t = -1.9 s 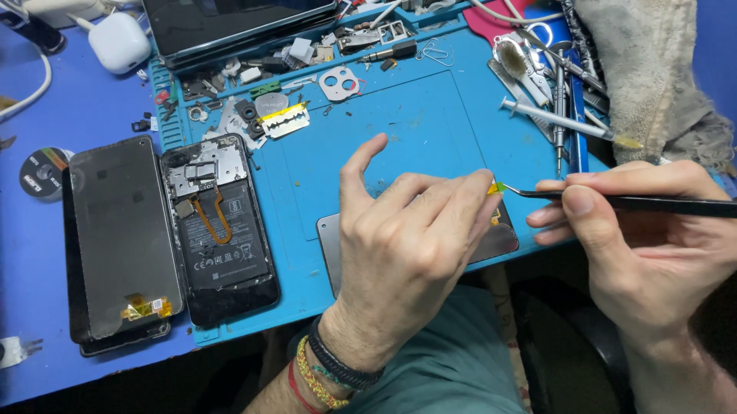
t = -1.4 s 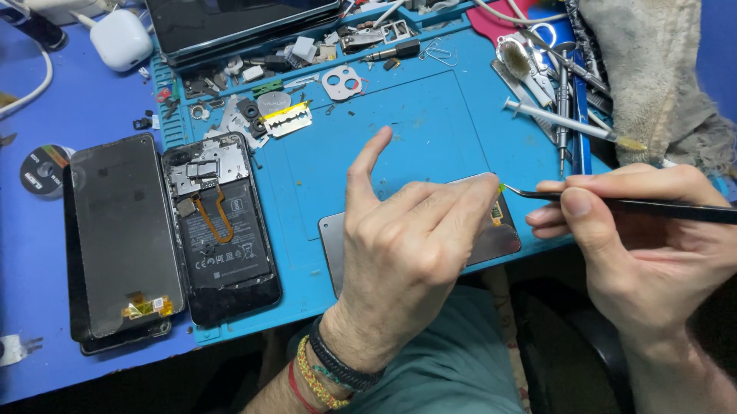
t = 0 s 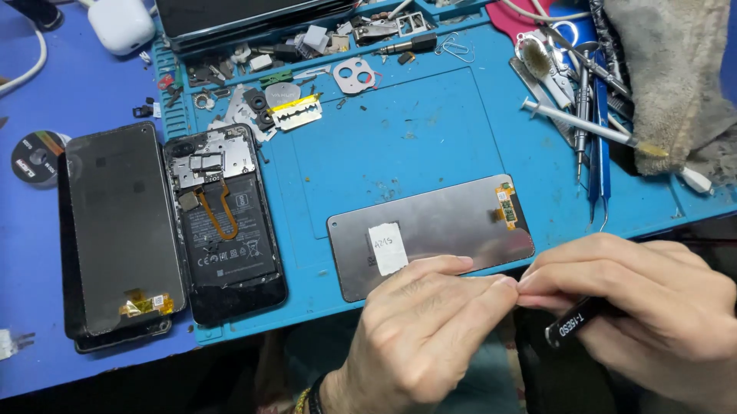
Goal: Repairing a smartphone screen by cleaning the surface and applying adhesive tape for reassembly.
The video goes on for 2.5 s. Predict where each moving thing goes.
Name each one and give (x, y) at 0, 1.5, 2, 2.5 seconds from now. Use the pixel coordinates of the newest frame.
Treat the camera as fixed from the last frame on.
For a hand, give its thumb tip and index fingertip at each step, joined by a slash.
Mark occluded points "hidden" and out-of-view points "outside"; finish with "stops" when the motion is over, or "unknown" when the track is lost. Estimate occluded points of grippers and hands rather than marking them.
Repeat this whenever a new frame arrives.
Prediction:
black curved tweezers: (575, 320) hidden hidden (695, 192)
left hand: (494, 297)/(505, 291) (477, 267)/(470, 292) (482, 247)/(476, 253) (471, 226)/(475, 210)

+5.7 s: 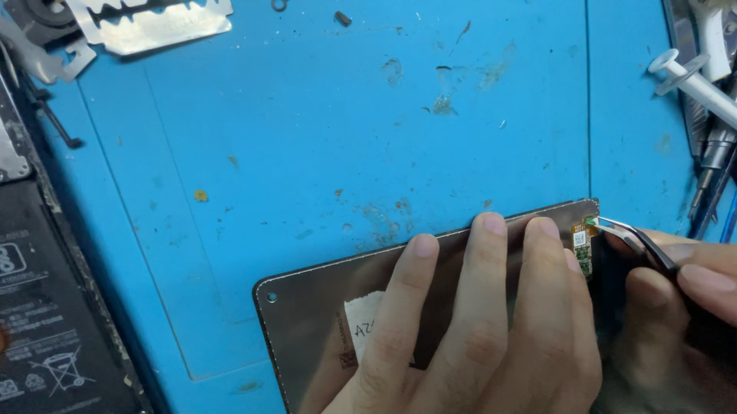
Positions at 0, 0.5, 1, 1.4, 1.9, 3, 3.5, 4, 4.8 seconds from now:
black curved tweezers: (659, 258) (635, 249) (651, 243) (679, 255) outside outside outside outside outside
small white-handled brush: (714, 34) (714, 34) (714, 34) (714, 34) (714, 34) (714, 34) (714, 34) (714, 34) outside
left hand: (556, 278)/(548, 239) (563, 283)/(561, 243) (557, 278)/(554, 234) (575, 309)/(573, 260) outside unknown
right hand: (662, 291)/(696, 264) (678, 337)/(674, 265) (677, 287)/(707, 261) outside/(707, 263) outside outside unknown

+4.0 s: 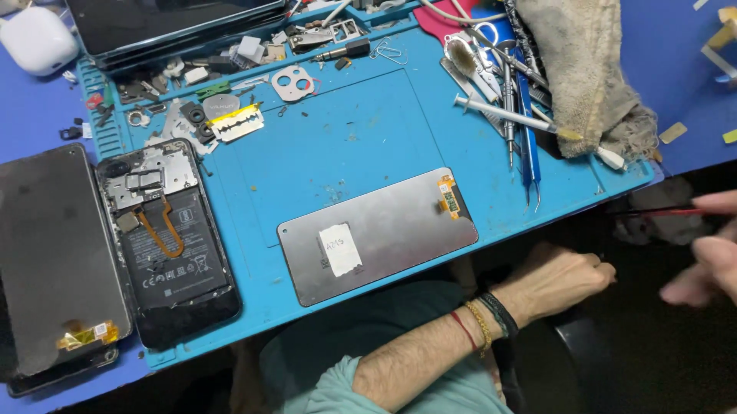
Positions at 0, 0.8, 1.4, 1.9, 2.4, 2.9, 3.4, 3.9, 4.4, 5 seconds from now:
black curved tweezers: (674, 212) (605, 149) (541, 91) stops
small white-handled brush: (470, 66) (467, 64) (485, 208) (449, 190) (460, 208) (454, 198) (448, 185) (437, 170) (439, 168) (445, 180)
left hand: (597, 275)/(593, 279) (452, 263)/(464, 232) (428, 234)/(429, 216) (422, 238)/(427, 213) (425, 230)/(428, 210) (430, 217)/(431, 209) (432, 224)/(436, 209) (435, 224)/(438, 209) (439, 219)/(441, 210) (439, 213)/(440, 209)
right hand: (701, 235)/(695, 203) (461, 75)/(466, 53) (471, 228)/(493, 206) (460, 203)/(460, 195) (484, 227)/(466, 201) (474, 217)/(459, 192) (468, 204)/(455, 184) (447, 182)/(449, 175) (451, 177)/(449, 168) (462, 180)/(451, 172)

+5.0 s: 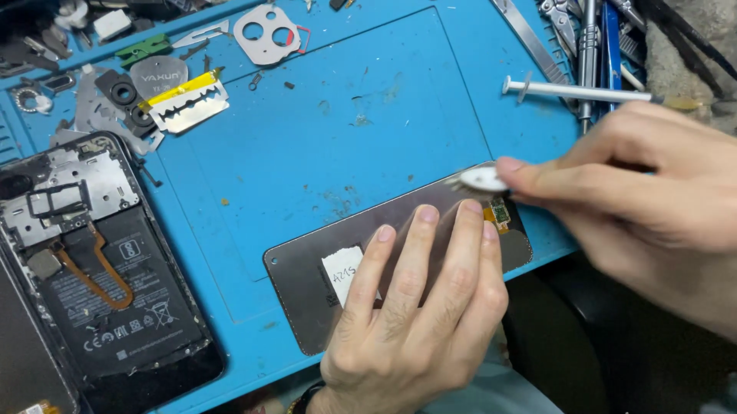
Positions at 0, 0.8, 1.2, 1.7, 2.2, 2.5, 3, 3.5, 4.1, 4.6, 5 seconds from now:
small white-handled brush: (492, 179) (507, 170) (475, 184) (477, 180) (478, 190) (516, 170) (539, 183) (525, 188) (507, 195) (525, 186) (601, 140)
left hand: (491, 240)/(490, 232) (490, 240)/(487, 230) (491, 238)/(490, 228) (492, 238)/(490, 228) (490, 243)/(487, 232) (493, 234)/(487, 235) (492, 224)/(479, 236) (488, 233)/(475, 233) (489, 235)/(479, 234) (491, 248)/(485, 241) (490, 252)/(489, 250)
right hand: (515, 177)/(501, 167) (526, 165)/(526, 160) (530, 174)/(497, 165) (523, 175)/(502, 165) (527, 179)/(502, 170) (545, 177)/(516, 169) (583, 198)/(567, 166) unknown

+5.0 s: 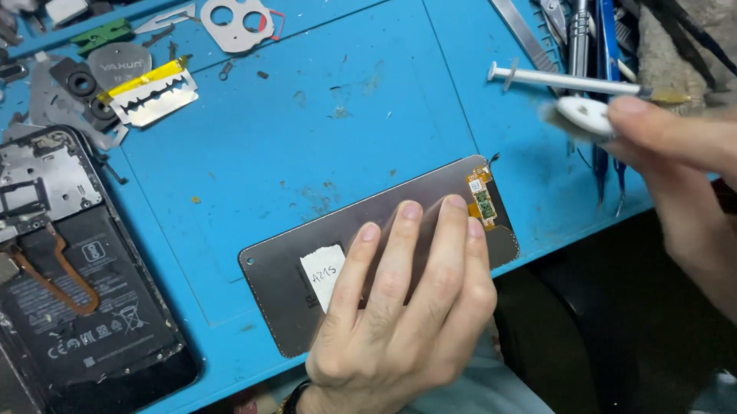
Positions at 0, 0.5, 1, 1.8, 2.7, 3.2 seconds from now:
small white-handled brush: (591, 118) (546, 94) stops
left hand: (476, 233)/(476, 230) (479, 244)/(476, 236) (519, 286)/(461, 174) (547, 366)/(534, 380) (469, 286)/(421, 203) (439, 282)/(397, 214)
right hand: (608, 163)/(604, 115) (522, 148)/(496, 147) (527, 145)/(537, 147) (551, 347)/(545, 359) (536, 169)/(523, 147) (518, 145)/(531, 156)

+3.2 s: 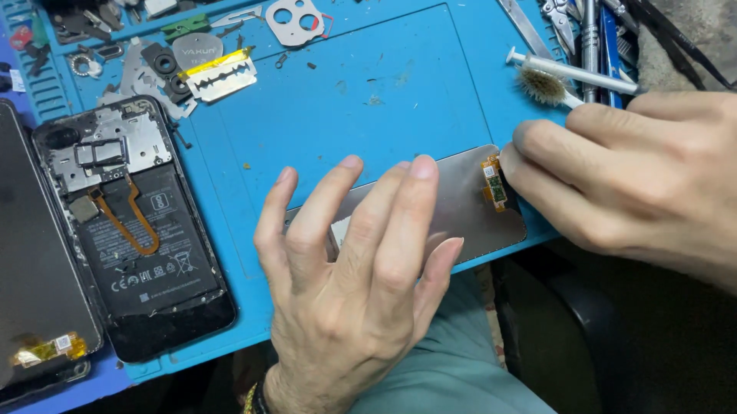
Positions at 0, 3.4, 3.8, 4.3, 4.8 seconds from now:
dirty grey cloth: (685, 48) (495, 296) (544, 349) (622, 45) outside
left hand: (454, 239)/(423, 179) outside outside (407, 134)/outside outside/(596, 387)
right hand: (526, 140)/(537, 151) outside unknown

